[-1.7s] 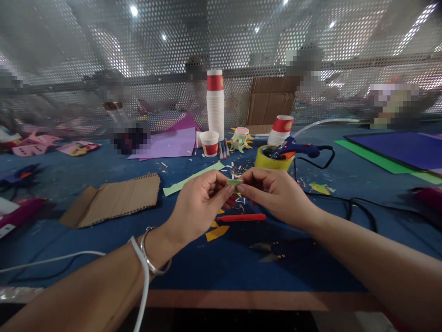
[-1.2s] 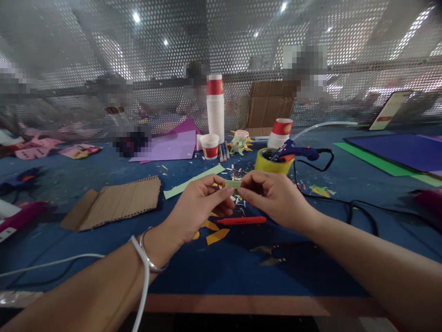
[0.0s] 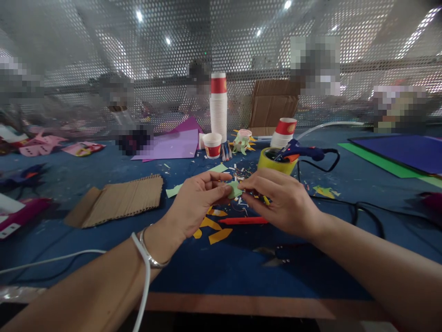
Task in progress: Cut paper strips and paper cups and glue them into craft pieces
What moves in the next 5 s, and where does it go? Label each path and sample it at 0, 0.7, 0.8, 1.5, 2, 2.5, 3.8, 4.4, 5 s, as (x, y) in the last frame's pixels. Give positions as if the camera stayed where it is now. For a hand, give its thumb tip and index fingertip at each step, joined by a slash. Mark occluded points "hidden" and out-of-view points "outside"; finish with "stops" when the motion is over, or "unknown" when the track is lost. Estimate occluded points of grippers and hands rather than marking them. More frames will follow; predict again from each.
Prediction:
small light green paper piece: (235, 189) (240, 185) (235, 186) (236, 186) (239, 185) (239, 188) (228, 183) (226, 179) (231, 181)
black thread snips: (285, 254) (285, 254) (285, 254) (285, 254) (285, 254) (285, 254) (285, 254) (287, 247) (256, 203)
left hand: (237, 187)/(231, 179) (244, 189)/(239, 184) (250, 196)/(240, 184) (245, 191)/(239, 185) (243, 188)/(240, 182) (241, 188)/(239, 187) (231, 185)/(226, 183) (228, 180)/(223, 175) (230, 178)/(227, 181)
right hand: (245, 192)/(239, 191) (245, 190)/(245, 193) (245, 189)/(245, 192) (240, 188)/(241, 187) (241, 188)/(241, 189) (241, 191)/(243, 194) (271, 242)/(284, 243) (282, 253)/(293, 254) (251, 196)/(265, 200)

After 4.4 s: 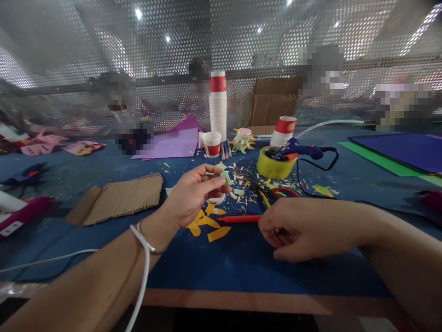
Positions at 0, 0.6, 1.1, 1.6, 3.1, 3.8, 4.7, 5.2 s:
small light green paper piece: (225, 178) (229, 180) (228, 176) (225, 171) (230, 176) (235, 182) (235, 186) (230, 176)
black thread snips: (285, 245) (254, 201) (252, 197) (259, 195) (262, 196) (260, 199) (260, 200) (261, 193)
left hand: (227, 179)/(222, 174) (228, 176)/(226, 179) (227, 174)/(232, 177) (219, 170)/(220, 172) (235, 181)/(228, 179) (243, 187)/(232, 187) (245, 190)/(234, 190) (237, 181)/(229, 180)
right hand: (280, 251)/(290, 252) (249, 195)/(264, 199) (239, 189)/(253, 195) (242, 176)/(249, 189) (243, 180)/(252, 199) (240, 180)/(251, 202) (238, 183)/(253, 206) (245, 173)/(256, 200)

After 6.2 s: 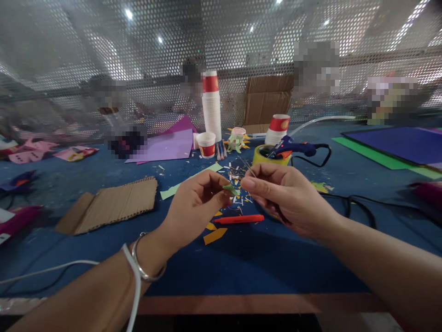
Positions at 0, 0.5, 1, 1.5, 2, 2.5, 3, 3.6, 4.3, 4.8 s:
small light green paper piece: (230, 190) (232, 194) (234, 193) (239, 196) (231, 186) (221, 177) (218, 175) (219, 176) (232, 184) (231, 182)
black thread snips: (261, 189) (250, 190) (251, 187) (256, 188) (253, 192) (255, 190) (254, 198) (256, 199) (258, 189) (256, 189)
left hand: (234, 193)/(230, 191) (232, 200)/(224, 191) (237, 203)/(227, 187) (232, 200)/(242, 202) (236, 189)/(229, 190) (223, 177)/(219, 181) (213, 174)/(215, 177) (215, 174)/(221, 179) (237, 188)/(230, 187) (233, 186)/(233, 179)
right hand: (238, 183)/(254, 190) (235, 198)/(242, 194) (234, 196)/(242, 193) (233, 186)/(241, 186) (234, 196)/(240, 195) (234, 180)/(241, 199) (235, 177)/(228, 206) (237, 177)/(233, 204) (237, 190)/(243, 194) (236, 191)/(241, 193)

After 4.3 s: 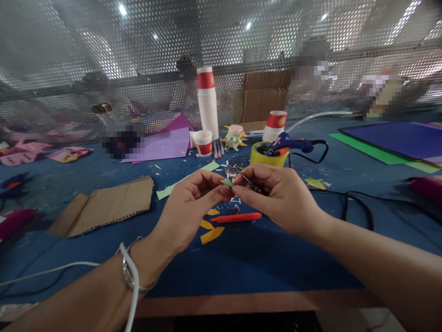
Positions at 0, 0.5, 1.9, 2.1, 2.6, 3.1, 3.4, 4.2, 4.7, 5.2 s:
small light green paper piece: (228, 184) (227, 181) (227, 190) (227, 189) (216, 181) (214, 177) (215, 176) (228, 186) (226, 185) (223, 179)
black thread snips: (254, 187) (252, 188) (249, 192) (248, 193) (247, 192) (249, 199) (251, 198) (256, 203) (255, 203) (250, 194)
left hand: (233, 187)/(225, 186) (229, 185)/(229, 178) (228, 185)/(228, 184) (225, 184)/(225, 182) (215, 180)/(208, 174) (214, 175)/(203, 171) (214, 174)/(203, 171) (228, 189)/(208, 190) (224, 185)/(205, 187) (223, 182)/(201, 183)
right hand: (233, 189)/(239, 193) (232, 190)/(237, 192) (234, 193)/(239, 196) (234, 195)/(238, 197) (223, 192)/(235, 202) (229, 175)/(227, 208) (231, 173)/(227, 207) (232, 174)/(237, 219) (233, 171)/(229, 210) (234, 172)/(241, 209)

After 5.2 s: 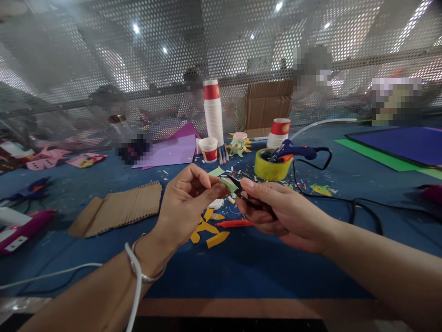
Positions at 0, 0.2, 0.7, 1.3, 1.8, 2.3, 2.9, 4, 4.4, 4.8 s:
small light green paper piece: (229, 184) (228, 184) (228, 184) (231, 188) (231, 189) (230, 186) (231, 189) (234, 191) (236, 194) (236, 193)
black thread snips: (254, 198) (254, 198) (254, 199) (255, 202) (253, 201) (254, 193) (255, 181) (258, 177) stops
left hand: (229, 186)/(209, 188) (228, 186)/(207, 188) (229, 186)/(207, 189) (229, 189)/(209, 192) (230, 189)/(211, 193) (231, 188)/(211, 190) (233, 191)/(227, 175) (235, 186)/(233, 193) (238, 194)/(230, 197) (242, 195)/(229, 195)
right hand: (239, 177)/(246, 212) (239, 178)/(248, 213) (239, 178)/(251, 214) (239, 180)/(253, 214) (236, 181)/(255, 214) (240, 173)/(250, 206) (232, 195)/(244, 198) (235, 187)/(244, 191) (235, 192)/(241, 193) (236, 189)/(239, 190)

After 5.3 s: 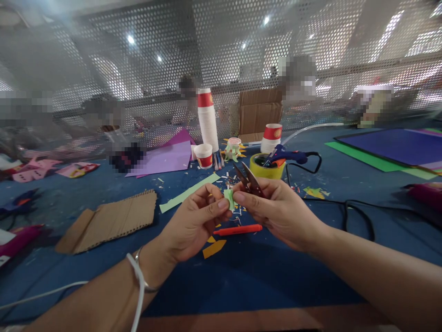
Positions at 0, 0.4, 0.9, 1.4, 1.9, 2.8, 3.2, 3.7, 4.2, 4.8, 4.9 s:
black thread snips: (253, 184) (251, 183) (251, 191) (251, 194) (248, 198) (244, 202) (244, 204) (246, 202) (247, 203) (248, 198) (247, 197)
left hand: (232, 202)/(218, 203) (231, 202)/(217, 204) (231, 199)/(220, 192) (233, 202)/(222, 200) (231, 205)/(226, 201) (229, 199)/(219, 198) (228, 201)/(220, 200) (225, 201)/(215, 195) (233, 200)/(219, 202) (228, 193)/(219, 201) (228, 192)/(219, 201)
right hand: (231, 198)/(232, 198) (232, 199)/(232, 198) (231, 201)/(231, 198) (232, 198)/(233, 200) (233, 201)/(237, 207) (233, 205)/(237, 212) (232, 205)/(238, 212) (230, 205)/(231, 209) (234, 205)/(235, 211) (228, 205)/(230, 210) (228, 204)/(232, 208)

